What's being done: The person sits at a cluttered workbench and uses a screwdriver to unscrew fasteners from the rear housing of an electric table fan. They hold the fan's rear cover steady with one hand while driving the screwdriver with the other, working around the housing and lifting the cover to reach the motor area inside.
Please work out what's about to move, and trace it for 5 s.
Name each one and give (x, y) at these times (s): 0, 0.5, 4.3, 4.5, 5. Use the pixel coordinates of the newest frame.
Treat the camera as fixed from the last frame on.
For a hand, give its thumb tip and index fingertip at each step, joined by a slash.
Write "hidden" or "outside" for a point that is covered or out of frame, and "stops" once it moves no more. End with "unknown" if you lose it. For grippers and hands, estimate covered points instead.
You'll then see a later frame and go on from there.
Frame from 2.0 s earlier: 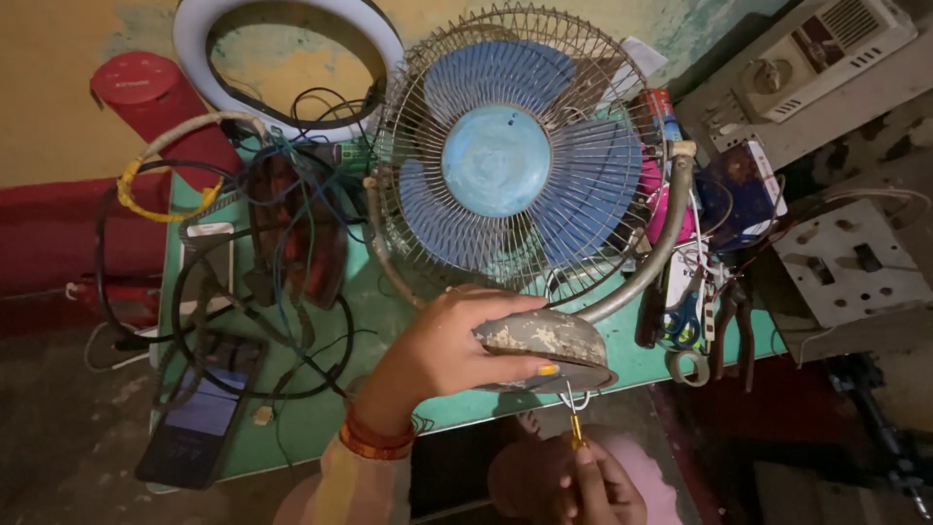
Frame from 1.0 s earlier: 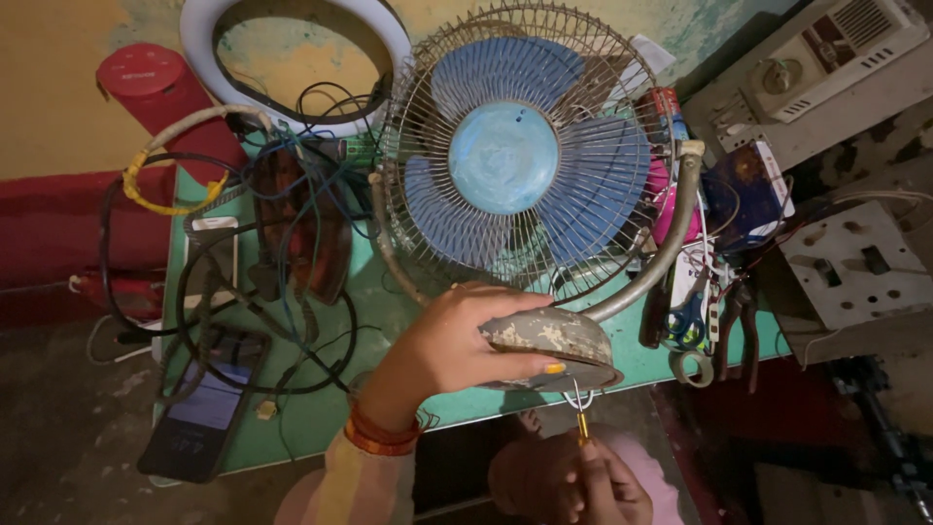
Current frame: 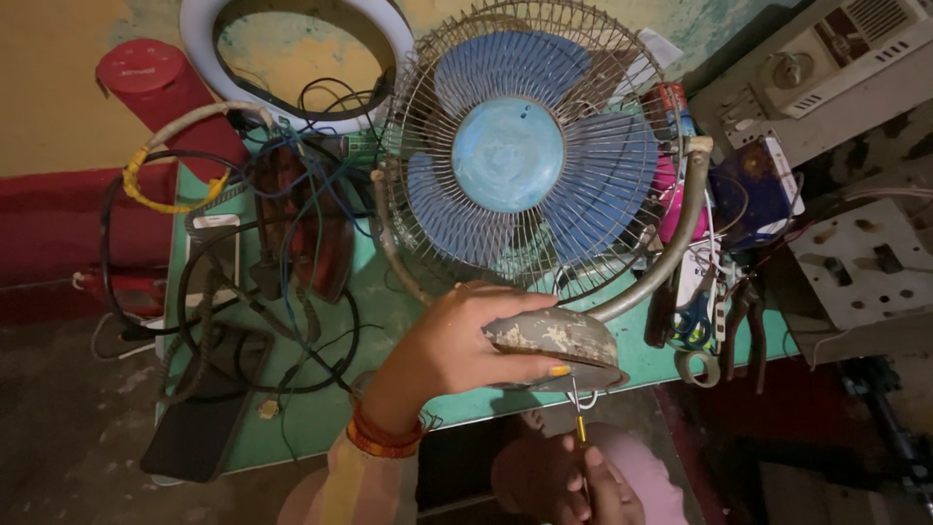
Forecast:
left hand: (552, 377)/(554, 301) (551, 376)/(555, 301) (555, 368)/(569, 329) (538, 352)/(549, 298) (536, 353)/(544, 294)
right hand: (598, 459)/(576, 449) (578, 458)/(577, 446) unknown

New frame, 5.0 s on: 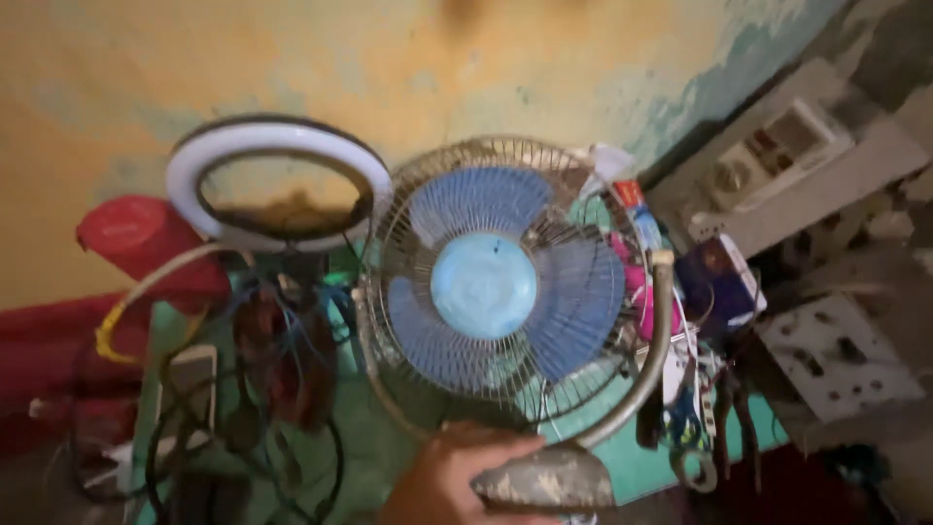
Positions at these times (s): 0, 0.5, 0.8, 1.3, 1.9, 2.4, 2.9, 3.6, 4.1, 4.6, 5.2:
left hand: (530, 513)/(531, 436) (536, 503)/(530, 418) (541, 510)/(535, 423) (548, 509)/(540, 425) (548, 513)/(540, 428) stops

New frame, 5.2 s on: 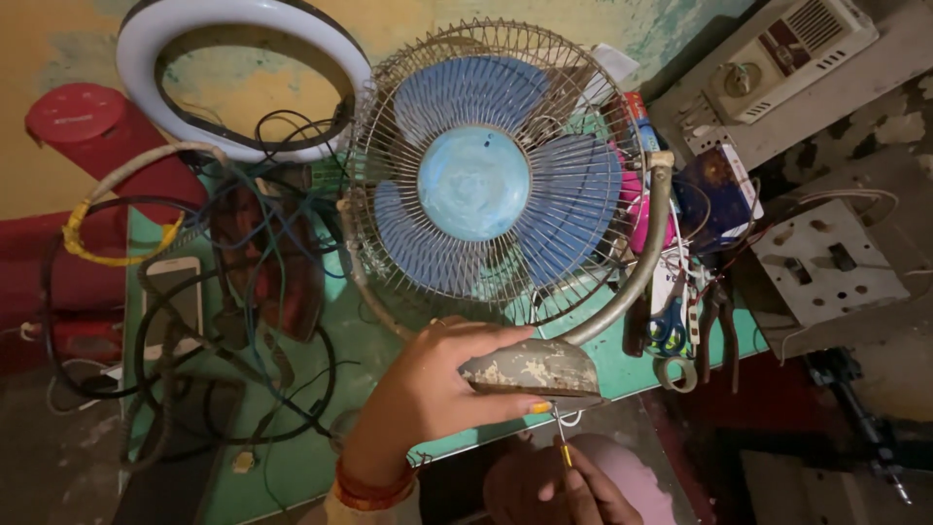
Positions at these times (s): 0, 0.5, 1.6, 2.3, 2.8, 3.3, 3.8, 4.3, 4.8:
yellow-handled screwdriver: (566, 455) (569, 456) (634, 443) (598, 359) (602, 337) (631, 347) (561, 463) (558, 456) (556, 455)
left hand: (534, 410)/(530, 332) (533, 412)/(529, 331) (522, 399)/(516, 320) (502, 398)/(506, 317) (498, 398)/(502, 319) (510, 400)/(508, 323) (529, 406)/(524, 328) stops
right hand: (574, 481)/(566, 453) (581, 476)/(561, 456) (633, 472)/(626, 428) (594, 369)/(597, 354) (594, 355)/(608, 337) (620, 370)/(624, 356) (571, 496)/(565, 470) (571, 489)/(566, 458) (565, 489)/(561, 456)

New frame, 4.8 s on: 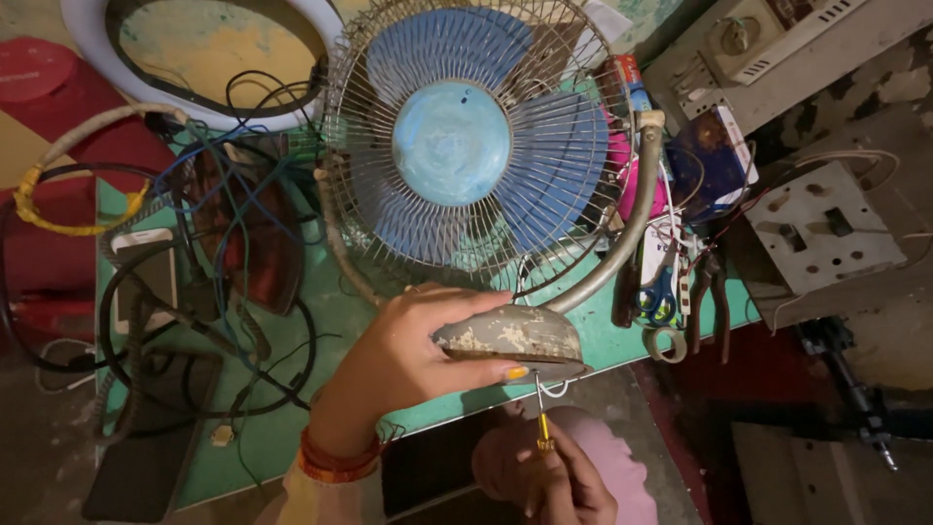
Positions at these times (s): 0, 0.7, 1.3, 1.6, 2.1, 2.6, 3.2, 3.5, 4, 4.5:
yellow-handled screwdriver: (544, 426) (542, 427) (548, 422) (544, 422) (543, 420) (538, 424) (545, 421) (553, 419) (575, 433) (551, 424)
left hand: (506, 376)/(503, 296) (506, 377)/(504, 295) (507, 376)/(505, 295) (507, 376)/(504, 296) (501, 391)/(497, 381) (517, 378)/(531, 384) (518, 380)/(533, 389) (525, 377)/(521, 398) (523, 384)/(532, 387) (523, 378)/(527, 385)
right hand: (552, 459)/(548, 427) (535, 454)/(546, 417) (562, 444)/(537, 419) (533, 442)/(548, 410) (532, 436)/(546, 402) (553, 445)/(526, 423) (530, 433)/(546, 416) (544, 428)/(558, 417) (569, 443)/(561, 429) (562, 451)/(553, 433)

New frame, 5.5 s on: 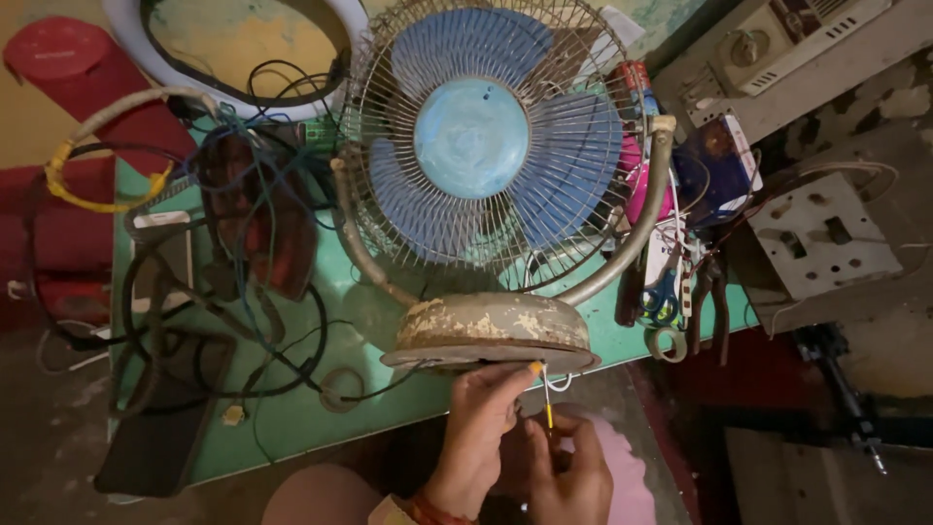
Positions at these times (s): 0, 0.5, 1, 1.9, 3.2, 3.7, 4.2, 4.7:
yellow-handled screwdriver: (550, 416) (554, 416) (551, 415) (544, 429) (541, 460) (536, 449) (526, 484) (538, 428)
left hand: (532, 371)/(536, 373) (527, 368)/(533, 378) (526, 368)/(534, 375) (551, 386)/(552, 397) (556, 392)/(542, 401) (552, 385)/(542, 403) (554, 387)/(547, 405) (543, 373)/(544, 383)
right hand: (529, 424)/(545, 418) (572, 434)/(544, 423) (568, 432)/(540, 421) (559, 464)/(526, 436) (522, 469)/(528, 446) (547, 490)/(525, 460) (551, 478)/(526, 444) (533, 499)/(522, 456)

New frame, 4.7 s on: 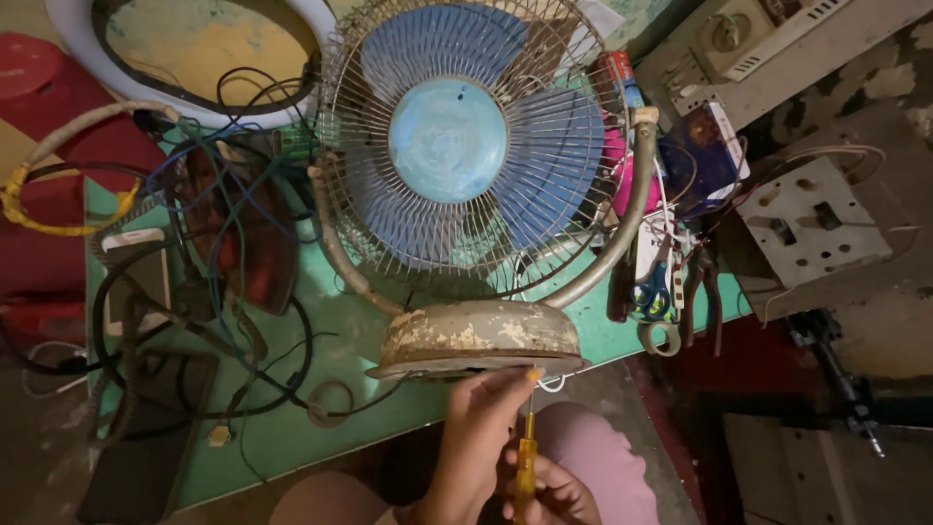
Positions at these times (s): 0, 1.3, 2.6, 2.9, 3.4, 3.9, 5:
yellow-handled screwdriver: (529, 429) (540, 425) hidden (634, 470) hidden hidden (669, 352)
whitish tape roll: (659, 337) (659, 337) (659, 337) (659, 337) (659, 337) (659, 337) (618, 335)
left hand: (529, 377)/(531, 387) (527, 378)/(537, 380) (531, 402)/(537, 403) (560, 450)/(564, 456) (516, 388)/(527, 392) (531, 413)/(535, 404) (526, 410)/(530, 403)
right hand: (526, 502)/(514, 458) (537, 456)/(530, 440) (576, 517)/(569, 491) (584, 452)/(580, 434) (609, 340)/(613, 328) (603, 342)/(614, 325) (642, 346)/(636, 349)

